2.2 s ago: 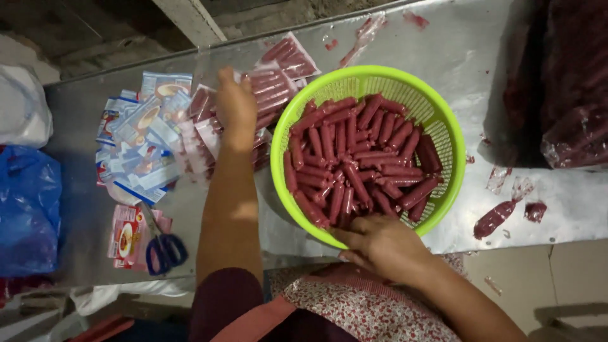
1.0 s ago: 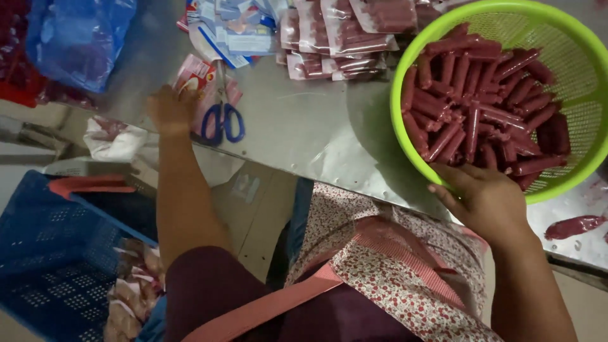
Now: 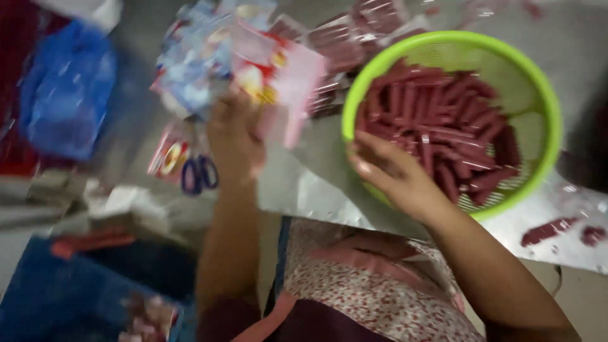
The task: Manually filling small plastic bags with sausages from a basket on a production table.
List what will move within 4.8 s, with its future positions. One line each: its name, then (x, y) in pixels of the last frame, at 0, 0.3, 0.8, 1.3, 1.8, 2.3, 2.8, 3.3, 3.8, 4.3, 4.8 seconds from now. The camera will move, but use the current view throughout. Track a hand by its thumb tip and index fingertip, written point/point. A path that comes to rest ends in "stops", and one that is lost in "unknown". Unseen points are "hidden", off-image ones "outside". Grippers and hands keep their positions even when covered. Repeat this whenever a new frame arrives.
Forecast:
pink printed plastic bag: (277, 81) (369, 113) (439, 132) (501, 119) outside outside outside (479, 119) (476, 126) (485, 115) (486, 129)
handful of red sausages: hidden hidden hidden hidden (490, 171) (480, 161) (475, 130) (410, 96) (445, 128) (449, 124) hidden
left hand: (245, 100)/(242, 94) (331, 117)/(331, 113) (433, 131)/(428, 107) (485, 99)/(487, 106) (477, 206)/(505, 153) (465, 189)/(495, 167) (460, 148)/(493, 120) (427, 123)/(438, 97) (448, 146)/(447, 115) (457, 136)/(456, 104) (474, 98)/(475, 94)
right hand: (362, 170)/(359, 135) (378, 138)/(371, 131) (436, 101)/(437, 118) (520, 93)/(514, 113) outside outside outside (498, 107)/(487, 91) (487, 102)/(482, 86) (469, 105)/(463, 95) (505, 98)/(494, 92)

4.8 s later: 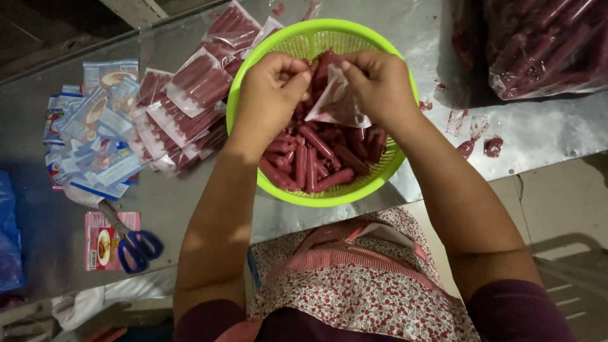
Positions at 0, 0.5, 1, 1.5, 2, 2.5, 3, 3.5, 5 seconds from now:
pink printed plastic bag: (338, 100) (357, 100) (358, 100) (361, 99) (354, 104) (321, 112) (303, 107) (308, 108) (210, 54)
handful of red sausages: hidden (319, 141) (317, 149) (316, 129) (339, 99) hidden hidden hidden hidden
left hand: (309, 79)/(308, 76) (307, 150)/(313, 130) (299, 162)/(300, 169) (316, 153)/(312, 152) (346, 112)/(334, 83) (307, 118)/(317, 96) (280, 120)/(293, 82) (252, 77)/(253, 52) (192, 60)/(176, 51)
right hand: (343, 65)/(334, 63) (369, 63)/(362, 60) (370, 65)/(364, 63) (371, 66)/(365, 61) (351, 77)/(341, 67) (337, 91)/(326, 70) (325, 115)/(313, 107) (320, 93)/(311, 85) (341, 116)/(333, 109)

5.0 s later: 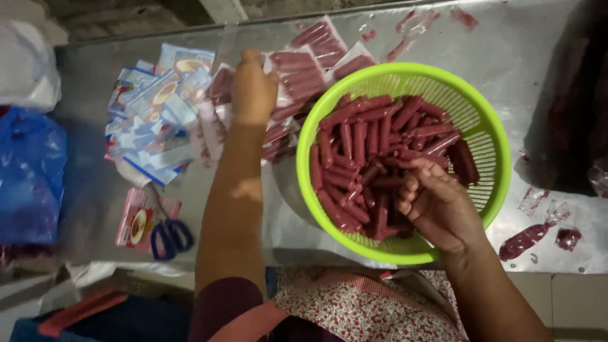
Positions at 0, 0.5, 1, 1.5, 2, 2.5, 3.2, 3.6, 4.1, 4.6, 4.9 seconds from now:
pink printed plastic bag: (296, 74) (310, 77) stops
pink printed plastic bag: (144, 219) (144, 219) (146, 217) (148, 212) (143, 212) (143, 213) (118, 190) (276, 184) (373, 174) (433, 172) (453, 123)
left hand: (271, 71)/(258, 58) (134, 198)/(132, 196) (145, 223)/(128, 225) (136, 215)/(123, 213) (126, 210)/(119, 209) (120, 214)/(120, 217) (96, 198)/(77, 190) (247, 184)/(231, 161) (321, 161)/(320, 134) (438, 174)/(429, 161) (434, 137)/(432, 139)
right hand: (419, 174)/(412, 164) (420, 175)/(417, 167) (422, 171)/(423, 164) (423, 169)/(424, 163) (421, 172)/(424, 165) (423, 168)/(423, 163) (389, 197)/(383, 182) (316, 205)/(301, 186) (400, 153)/(405, 161) (446, 145)/(446, 168) (492, 117)/(486, 131)

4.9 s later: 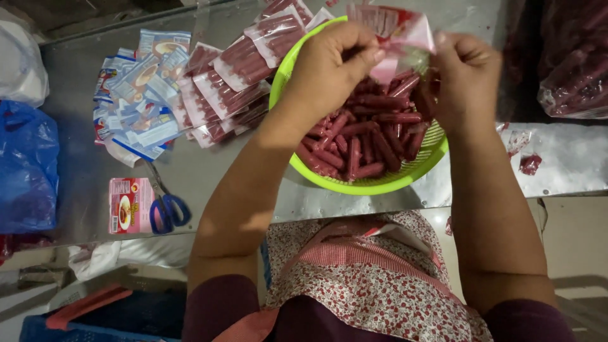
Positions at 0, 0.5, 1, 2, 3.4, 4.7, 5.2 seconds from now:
pink printed plastic bag: (394, 40) (441, 75) (419, 91) (369, 106) (387, 92) (379, 111) (363, 119)
handful of red sausages: hidden (339, 72) (342, 70) (334, 67) (349, 93) (365, 88) hidden
left hand: (379, 54)/(377, 55) (360, 88)/(328, 49) (334, 85)/(331, 59) (358, 58)/(352, 43) (353, 104)/(353, 80) (359, 101)/(371, 79) (352, 109)/(365, 94)
right hand: (433, 37)/(430, 52) (485, 62)/(484, 56) (454, 70)/(453, 56) (376, 64)/(369, 58) (383, 64)/(378, 58) (376, 72)/(373, 66) (361, 88)/(353, 64)

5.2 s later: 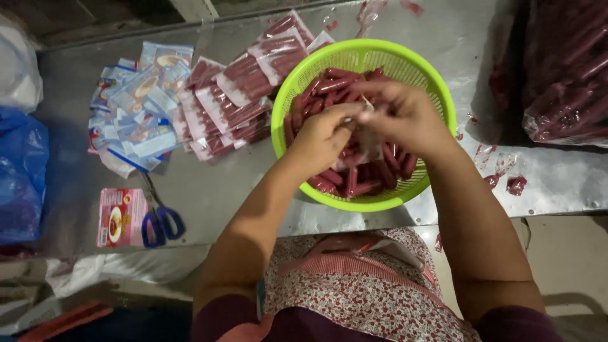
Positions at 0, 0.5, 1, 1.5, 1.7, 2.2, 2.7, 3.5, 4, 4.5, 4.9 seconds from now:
pink printed plastic bag: (361, 138) (330, 100) (346, 96) (341, 109) (345, 107) (361, 95) (359, 97) (355, 109) (165, 44) (182, 85) (178, 88)
left hand: (351, 127)/(363, 114) (314, 108)/(320, 77) (323, 123)/(325, 77) (313, 106)/(315, 89) (321, 112)/(324, 104) (328, 105)/(323, 90) (320, 90)/(313, 71) (343, 92)/(339, 83) (155, 41)/(161, 45) (156, 85)/(154, 85) (100, 167)/(96, 165)
right hand: (360, 109)/(353, 86) (338, 121)/(321, 94) (349, 105)/(345, 91) (351, 111)/(341, 98) (350, 110)/(347, 99) (378, 86)/(363, 73) (386, 85)/(366, 76) (381, 85)/(356, 81) (383, 85)/(373, 78) (382, 88)/(376, 78) (377, 86)/(372, 79)

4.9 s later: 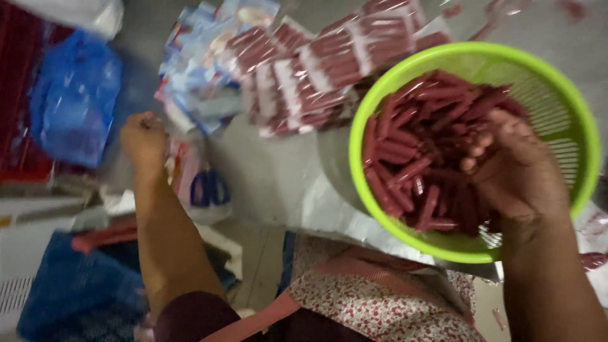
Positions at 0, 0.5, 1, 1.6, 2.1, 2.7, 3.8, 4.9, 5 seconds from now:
pink printed plastic bag: (182, 166) (176, 163) (168, 154) (344, 151) (390, 159) (484, 135) (439, 151) (495, 191) (499, 192)
left hand: (158, 119)/(154, 116) (183, 162)/(173, 163) (148, 148)/(159, 158) (327, 130)/(321, 125) (383, 160)/(373, 146) (428, 174)/(430, 145) (401, 163)/(411, 134) (187, 79)/(170, 79) (199, 78)/(179, 77)
right hand: (497, 129)/(491, 116) (484, 129)/(484, 120) (469, 132)/(467, 124) (344, 149)/(340, 140) (378, 135)/(384, 151) (434, 140)/(452, 130) (462, 140)/(453, 124) (536, 193)/(539, 180) (536, 190)/(540, 181)

